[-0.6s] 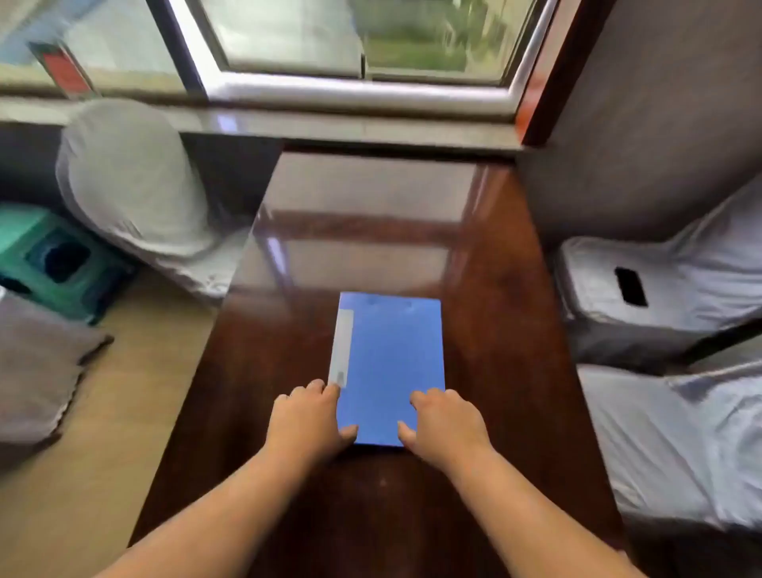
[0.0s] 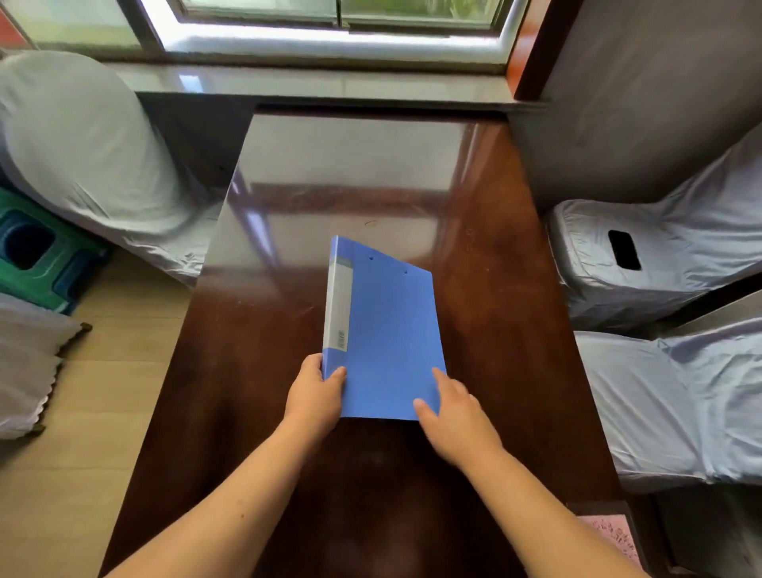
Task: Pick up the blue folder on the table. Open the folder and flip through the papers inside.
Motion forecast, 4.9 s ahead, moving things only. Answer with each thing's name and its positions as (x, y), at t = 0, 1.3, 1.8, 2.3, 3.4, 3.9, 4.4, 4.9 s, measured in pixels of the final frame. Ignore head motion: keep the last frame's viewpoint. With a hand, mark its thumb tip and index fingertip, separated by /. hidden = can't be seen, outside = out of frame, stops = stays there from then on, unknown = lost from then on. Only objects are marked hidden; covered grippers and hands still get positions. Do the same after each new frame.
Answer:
blue folder: (381, 334) outside outside outside outside hidden outside hidden
left hand: (339, 365)/(332, 358) (64, 6)/(245, 224) (173, 81)/(240, 258) outside unknown
right hand: (418, 397)/(436, 366) outside/(732, 79) outside/(759, 77) (720, 94)/(611, 89) outside unknown

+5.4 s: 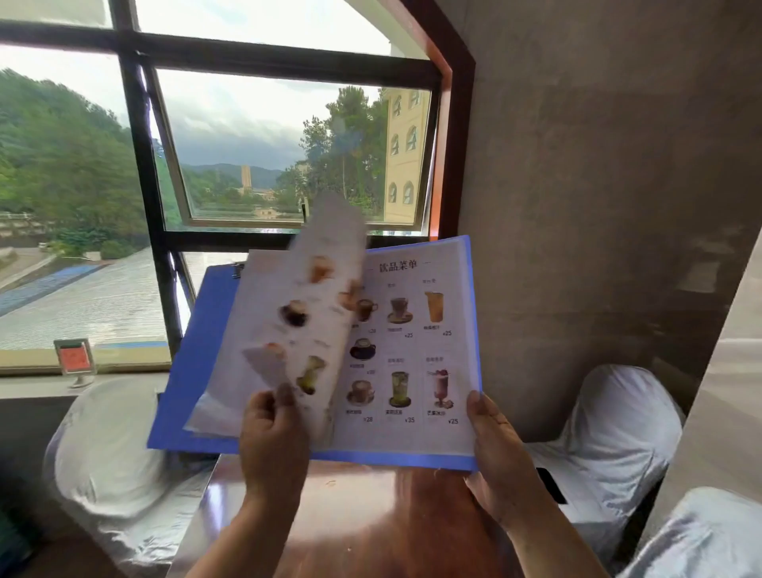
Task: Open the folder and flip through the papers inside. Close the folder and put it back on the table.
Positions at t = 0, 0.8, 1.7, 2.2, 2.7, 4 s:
blue folder: (324, 358) (326, 349) (374, 340) (361, 337) outside outside
left hand: (283, 384)/(294, 405) (270, 412)/(271, 437) (325, 403)/(289, 361) (301, 391)/(289, 378) outside outside
right hand: (472, 394)/(446, 387) (464, 384)/(437, 377) (426, 404)/(414, 396) (423, 379)/(415, 364) outside outside

